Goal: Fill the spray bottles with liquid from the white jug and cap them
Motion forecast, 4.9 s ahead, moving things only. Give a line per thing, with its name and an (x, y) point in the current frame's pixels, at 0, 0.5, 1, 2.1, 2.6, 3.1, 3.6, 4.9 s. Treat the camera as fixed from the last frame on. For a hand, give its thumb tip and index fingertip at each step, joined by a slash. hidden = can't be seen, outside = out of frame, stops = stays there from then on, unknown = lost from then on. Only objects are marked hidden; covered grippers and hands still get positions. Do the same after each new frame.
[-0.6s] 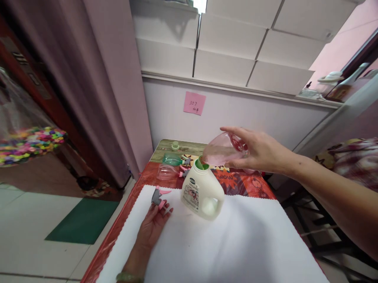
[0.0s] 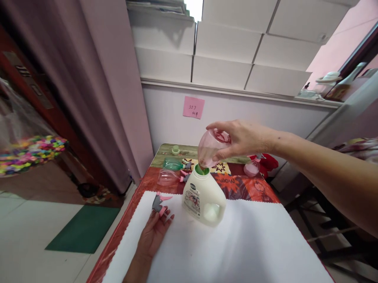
clear pink spray bottle: (212, 146) (213, 147) (231, 161) (246, 237) (236, 237) (235, 240) (232, 241) (223, 237)
grey and pink spray head: (159, 204) (160, 204) (160, 206) (191, 189) (200, 197) (197, 194) (197, 199) (180, 201)
left hand: (159, 213)/(157, 211) (159, 213)/(157, 210) (161, 212)/(160, 204) (190, 196)/(194, 191) (202, 205)/(205, 199) (202, 202)/(201, 198) (203, 207)/(203, 203) (186, 204)/(185, 203)
right hand: (212, 157)/(207, 132) (213, 158)/(210, 131) (240, 171)/(239, 149) (254, 270)/(254, 217) (228, 254)/(250, 233) (226, 251)/(254, 251) (220, 254)/(249, 239) (220, 241)/(225, 249)

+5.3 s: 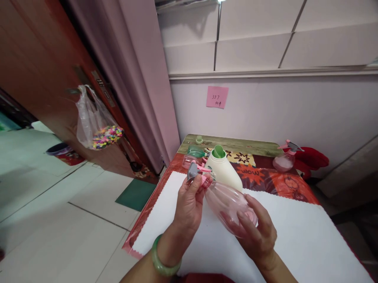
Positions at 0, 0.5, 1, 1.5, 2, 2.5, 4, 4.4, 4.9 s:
grey and pink spray head: (197, 172) (199, 172) (201, 167) (199, 170) (202, 172) (204, 168) (199, 167) (200, 164) (199, 164)
left hand: (200, 174)/(201, 174) (205, 175)/(207, 173) (204, 175)/(207, 173) (205, 175)/(205, 171) (208, 176)/(210, 176) (208, 178)/(211, 175) (201, 171)/(205, 172) (203, 172)/(208, 173) (202, 172)/(206, 169)
right hand: (231, 214)/(232, 215) (231, 212)/(235, 216) (222, 225)/(244, 194) (229, 213)/(241, 215) (230, 216)/(240, 217) (235, 224)/(237, 195) (226, 210)/(234, 213) (220, 215)/(247, 199) (223, 227)/(249, 195)

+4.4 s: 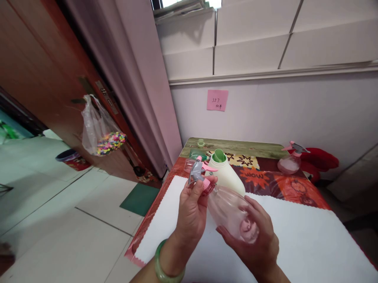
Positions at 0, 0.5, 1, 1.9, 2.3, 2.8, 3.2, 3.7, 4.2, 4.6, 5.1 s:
clear pink spray bottle: (232, 214) (235, 214) (237, 216) (231, 223) (230, 216) (226, 220) (221, 208) (217, 209) (218, 215) (229, 215) (222, 220)
grey and pink spray head: (200, 170) (198, 169) (205, 171) (208, 173) (206, 172) (206, 172) (195, 167) (191, 170) (193, 172) (199, 176) (194, 178)
left hand: (202, 178)/(208, 178) (201, 177)/(206, 174) (206, 180)/(213, 179) (207, 187)/(215, 183) (207, 183)/(212, 182) (202, 186)/(211, 184) (195, 177)/(201, 175) (191, 179)/(197, 176) (193, 180)/(200, 178) (197, 181)/(209, 181) (192, 187)/(202, 186)
right hand: (221, 221)/(248, 206) (224, 234)/(251, 200) (224, 233)/(254, 203) (247, 203)/(213, 229) (256, 209)/(228, 197) (243, 206)/(212, 249) (217, 232)/(234, 196) (217, 231)/(231, 194) (226, 234)/(218, 200) (217, 221)/(249, 205) (213, 239)/(233, 204)

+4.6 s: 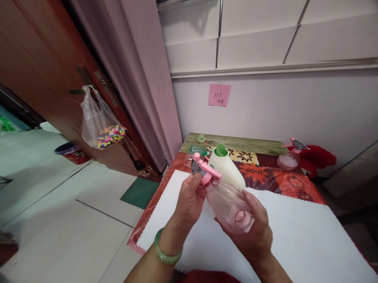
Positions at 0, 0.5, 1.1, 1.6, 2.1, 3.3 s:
clear pink spray bottle: (230, 206) (222, 211) (183, 202) (182, 177) (188, 172) (189, 167)
grey and pink spray head: (201, 168) (196, 170) (170, 171) (198, 174) (203, 169) hidden
left hand: (199, 173)/(210, 174) (194, 179)/(204, 179) (185, 206)/(181, 189) (176, 183)/(184, 170) (189, 176)/(196, 164) (210, 188)/(198, 167)
right hand: (218, 212)/(250, 196) (214, 229)/(233, 196) (203, 215)/(199, 207) (231, 241)/(232, 225) (234, 241)/(232, 225) (263, 209)/(268, 198)

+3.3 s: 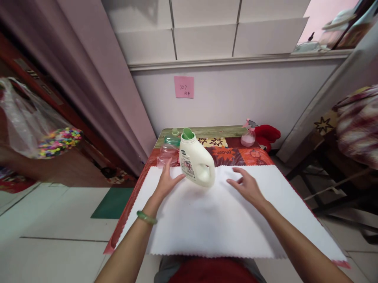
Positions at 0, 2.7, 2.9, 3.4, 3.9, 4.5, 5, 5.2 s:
round pink spray bottle: (248, 139) (249, 141) (239, 188) (210, 238) (198, 206) (205, 207) (212, 203) (211, 203)
grey and pink spray head: (250, 124) (264, 111) (242, 140) (188, 182) (173, 172) (186, 159) (161, 156) (131, 146)
left hand: (184, 174)/(172, 158) (159, 178)/(153, 175) (152, 173)/(151, 170) (186, 206)/(202, 192) (190, 181)/(183, 177) (192, 178)/(196, 167) (173, 164)/(175, 158) (133, 153)/(141, 144)
right hand: (229, 180)/(233, 170) (250, 153)/(250, 141) (253, 192)/(230, 170) (230, 215)/(187, 235) (186, 219)/(211, 183) (220, 189)/(190, 200) (201, 225)/(226, 188) (203, 225)/(224, 189)

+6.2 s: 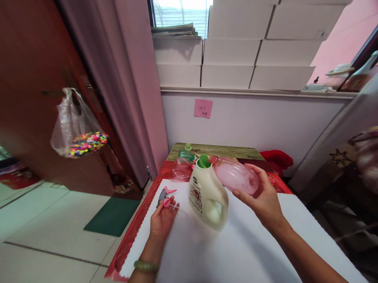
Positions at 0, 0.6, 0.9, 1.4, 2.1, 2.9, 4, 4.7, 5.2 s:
round pink spray bottle: (236, 176) (233, 172) (232, 171) (235, 171) (238, 170) (240, 167) (237, 165) (235, 164) (232, 161)
right hand: (232, 188)/(245, 166) (231, 184)/(242, 161) (231, 184)/(242, 160) (233, 183)/(244, 158) (238, 181)/(248, 156) (242, 178)/(250, 152) (240, 175)/(246, 149) (240, 174)/(242, 147) (233, 171)/(238, 144)

